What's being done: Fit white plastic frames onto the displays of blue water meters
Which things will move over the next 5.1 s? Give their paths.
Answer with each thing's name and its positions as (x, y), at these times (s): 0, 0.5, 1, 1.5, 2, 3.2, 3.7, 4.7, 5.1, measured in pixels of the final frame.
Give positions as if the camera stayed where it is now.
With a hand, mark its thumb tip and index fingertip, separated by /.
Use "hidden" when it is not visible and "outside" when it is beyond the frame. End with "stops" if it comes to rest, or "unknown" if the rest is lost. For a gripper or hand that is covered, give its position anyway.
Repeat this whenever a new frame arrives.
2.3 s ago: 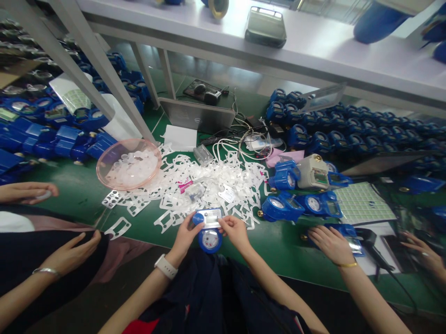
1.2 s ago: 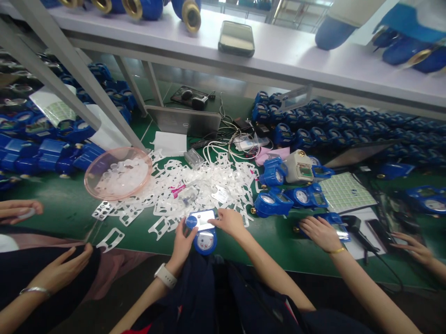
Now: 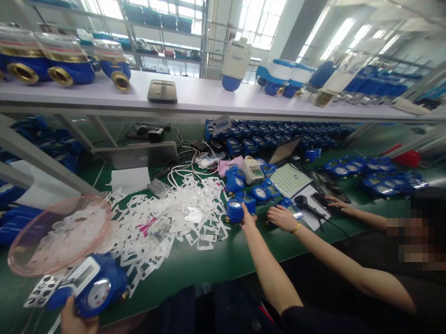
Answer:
blue water meter: (94, 286) (68, 296) (16, 317) (16, 317) (16, 317) (16, 317) (16, 317) (16, 317) hidden
blue water meter: hidden (224, 224) (188, 263) stops
white plastic display frame: (84, 276) (64, 287) (40, 301) (40, 301) (40, 301) hidden hidden hidden hidden
white plastic display frame: hidden hidden hidden (191, 215) (192, 219) (185, 247) (184, 251) (186, 248) (191, 243)

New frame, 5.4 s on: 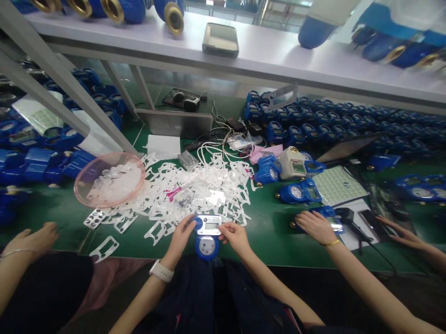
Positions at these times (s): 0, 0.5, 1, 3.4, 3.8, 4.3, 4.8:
blue water meter: (207, 238) (207, 238) (207, 237) hidden hidden (19, 242) (19, 242)
blue water meter: (300, 192) (300, 192) (300, 192) hidden (298, 196) (256, 213) (207, 232)
white plastic display frame: (210, 225) (210, 224) (209, 224) hidden hidden (95, 217) (95, 217)

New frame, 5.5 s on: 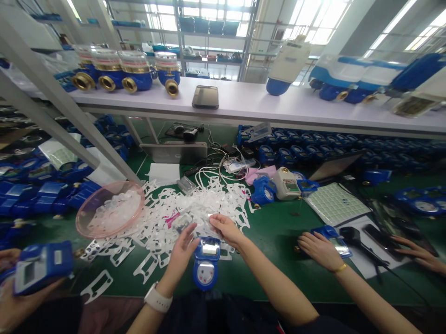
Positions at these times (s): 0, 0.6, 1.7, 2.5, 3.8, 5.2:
white plastic display frame: (205, 225) (205, 246) (202, 263) (190, 238) (201, 246) (204, 245)
white plastic display frame: hidden hidden hidden (165, 247) (180, 247) (186, 251)
left hand: (197, 238)/(194, 225) (205, 239)/(203, 229) unknown
right hand: (209, 219)/(209, 222) (216, 232)/(214, 230) (213, 241)/(211, 244) (241, 218)/(241, 216) (218, 251)/(221, 255) (215, 250)/(219, 255)

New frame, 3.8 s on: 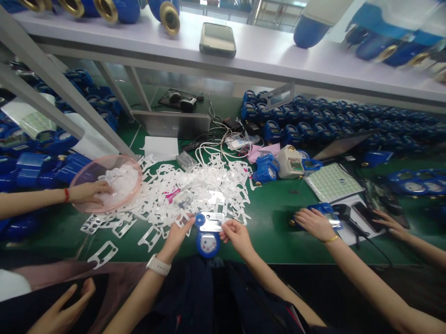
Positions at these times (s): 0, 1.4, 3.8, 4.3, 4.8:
blue water meter: (208, 236) (209, 235) hidden (57, 240) (57, 240)
blue water meter: (266, 169) (266, 169) (258, 167) (241, 193) (214, 234)
white plastic display frame: (212, 223) (214, 222) hidden (82, 234) (82, 234)
white plastic display frame: (183, 221) (189, 224) hidden (180, 237) (203, 235)
left hand: (195, 218)/(193, 215) (203, 227)/(197, 218) unknown
right hand: (221, 225)/(223, 228) (218, 224)/(221, 228) (257, 167)/(258, 170) unknown

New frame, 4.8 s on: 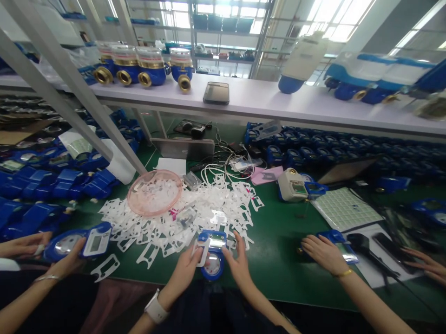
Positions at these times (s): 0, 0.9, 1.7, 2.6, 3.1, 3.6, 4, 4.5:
white plastic display frame: (201, 252) (212, 278) (210, 276) (210, 276) (210, 276) (208, 267) (208, 261) (207, 259)
left hand: (203, 247)/(207, 247) (217, 269)/(221, 276) (215, 266)/(218, 277) (214, 268)/(217, 279) (215, 269)/(216, 281) (212, 259)/(216, 261) (214, 256)/(216, 263) (215, 257)/(217, 257)
right hand: (264, 235)/(257, 235) (214, 261)/(206, 260) (218, 264)/(207, 254) (219, 260)/(209, 250) (216, 263)/(207, 256) (218, 253)/(215, 249) (218, 250)/(213, 253) (217, 253)/(216, 247)

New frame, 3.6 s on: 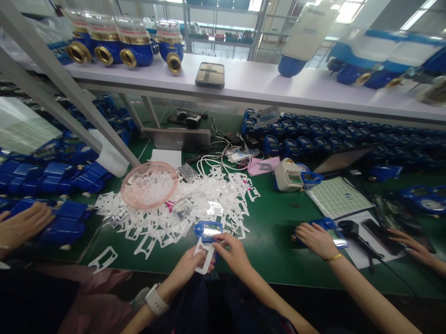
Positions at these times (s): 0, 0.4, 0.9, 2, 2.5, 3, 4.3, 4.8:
white plastic display frame: (204, 257) (204, 251) (204, 250) (195, 236) (204, 237) (207, 243) (210, 232) (211, 232)
left hand: (208, 249)/(212, 251) (210, 247)/(212, 252) (211, 248)/(213, 247) (186, 235)/(184, 235) (188, 251)/(196, 250) (197, 253)/(204, 252) (197, 226)/(197, 222) (201, 230)/(199, 223)
right hand: (214, 244)/(211, 239) (214, 240)/(210, 244) (213, 243)/(212, 238) (246, 209)/(245, 207) (216, 229)/(216, 226) (227, 222)/(227, 225) unknown

